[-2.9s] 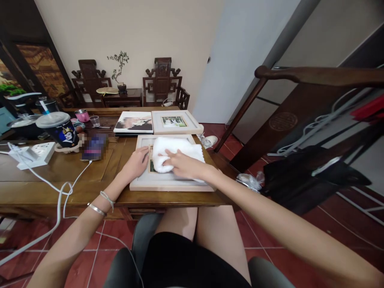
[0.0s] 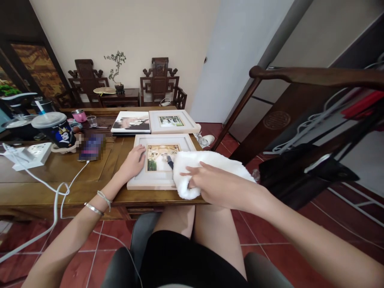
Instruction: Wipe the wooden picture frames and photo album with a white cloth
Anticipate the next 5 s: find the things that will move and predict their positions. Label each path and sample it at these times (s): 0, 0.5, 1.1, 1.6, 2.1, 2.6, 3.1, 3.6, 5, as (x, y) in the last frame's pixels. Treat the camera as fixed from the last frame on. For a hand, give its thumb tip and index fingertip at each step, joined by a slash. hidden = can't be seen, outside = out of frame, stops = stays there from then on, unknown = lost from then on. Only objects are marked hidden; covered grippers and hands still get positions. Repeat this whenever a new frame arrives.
white cloth: hidden (182, 174) (209, 155) (163, 134) (187, 132) (210, 159) (187, 133) (201, 167) (191, 154)

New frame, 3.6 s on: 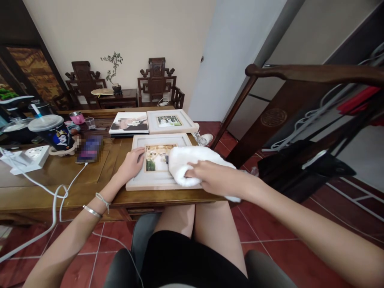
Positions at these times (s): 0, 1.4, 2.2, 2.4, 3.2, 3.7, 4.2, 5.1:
white cloth: (199, 166) (189, 153) (190, 176) (184, 159) (187, 174) (173, 140) (177, 173) (166, 169)
right hand: (206, 178)/(188, 182) (190, 168)/(173, 164) (196, 190)/(176, 192) (183, 171)/(166, 166) (191, 187)/(173, 192) (172, 153)/(158, 151) (183, 184)/(166, 191) (170, 181)/(154, 188)

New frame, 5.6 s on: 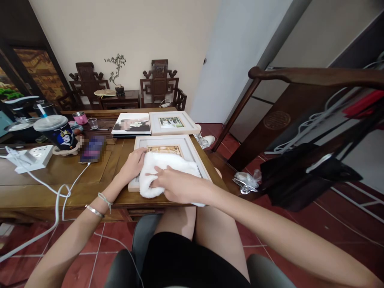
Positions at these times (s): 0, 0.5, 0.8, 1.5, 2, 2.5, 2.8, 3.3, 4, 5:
white cloth: (168, 173) (197, 172) (173, 175) (207, 154) (208, 159) (197, 173) (171, 173) (156, 139) (197, 163) (186, 175)
light wooden picture frame with golden-toned photo: (167, 162) (167, 162) (167, 162) (167, 162) (167, 162) (167, 162) (167, 162) (167, 162) (164, 162) (172, 126)
left hand: (144, 153)/(151, 152) (146, 155)/(150, 151) (145, 154)/(150, 151) (147, 156)/(151, 152) (145, 156)/(149, 151) (145, 156)/(150, 151) (145, 155)/(150, 151) (146, 155)/(152, 154) (141, 159)/(135, 150) unknown
right hand: (169, 189)/(154, 195) (202, 188)/(184, 194) (177, 190)/(158, 195) (210, 165)/(196, 168) (215, 173)/(197, 177) (200, 194)/(177, 193) (172, 191)/(156, 193) (154, 148)/(146, 147) (213, 182)/(193, 183) (203, 146)/(193, 149)

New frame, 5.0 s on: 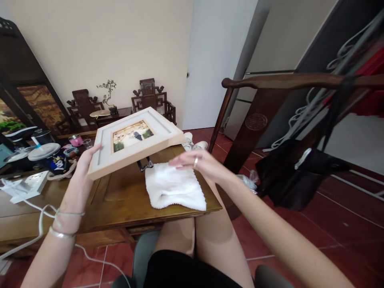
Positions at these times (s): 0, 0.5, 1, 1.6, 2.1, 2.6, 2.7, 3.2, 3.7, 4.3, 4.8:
white cloth: (174, 187) (174, 187) (174, 187) (174, 187) (176, 187) (168, 176) (168, 176) (169, 180) (147, 182) (137, 186) (147, 190)
light wooden picture frame with golden-toned photo: (158, 140) (160, 126) (163, 129) (162, 131) stops
right hand: (179, 159)/(173, 163) (182, 126)/(184, 126) (182, 129)/(182, 129) (182, 129)/(183, 126) (175, 152)/(173, 154) (168, 162)/(168, 152) (176, 161)/(174, 151) (184, 177)/(186, 157) (176, 165)/(173, 155) (129, 163)/(133, 163) (144, 168)/(154, 176)

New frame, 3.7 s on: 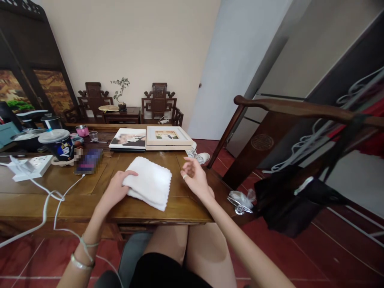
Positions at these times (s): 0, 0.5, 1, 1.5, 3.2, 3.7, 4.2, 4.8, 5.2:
white cloth: (148, 182) (138, 184) (147, 189) (156, 196) (192, 170) (153, 168) (150, 168) (132, 156) (127, 164)
wedding photo album with bride and groom cover: (129, 138) (129, 138) (129, 138) (129, 138) (145, 176) (154, 180) stops
left hand: (123, 189)/(137, 176) (120, 166)/(122, 166) unknown
right hand: (180, 170)/(178, 159) (133, 160)/(136, 161) (147, 167)/(156, 177) (160, 181)/(161, 178) (205, 171)/(204, 162) (164, 169)/(166, 159) (160, 170)/(161, 161) (168, 182)/(168, 172) (175, 184)/(171, 176)

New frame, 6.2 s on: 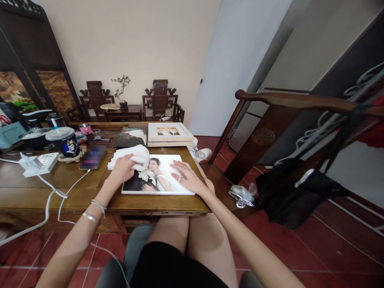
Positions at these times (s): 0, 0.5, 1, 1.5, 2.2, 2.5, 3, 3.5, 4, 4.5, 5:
white cloth: (130, 158) (130, 157) (122, 157) (124, 161) (129, 143) (132, 153) (131, 170) (133, 166) (132, 163) (133, 161) (136, 165)
left hand: (131, 167)/(138, 164) (133, 168)/(143, 164) (126, 165)/(133, 164) (133, 172)/(137, 175) (134, 155)/(139, 156) (138, 160)/(142, 159) (133, 184)/(143, 185) (134, 179)/(147, 177) (136, 173)/(147, 170) (134, 175)/(146, 176) (140, 177)/(151, 178)

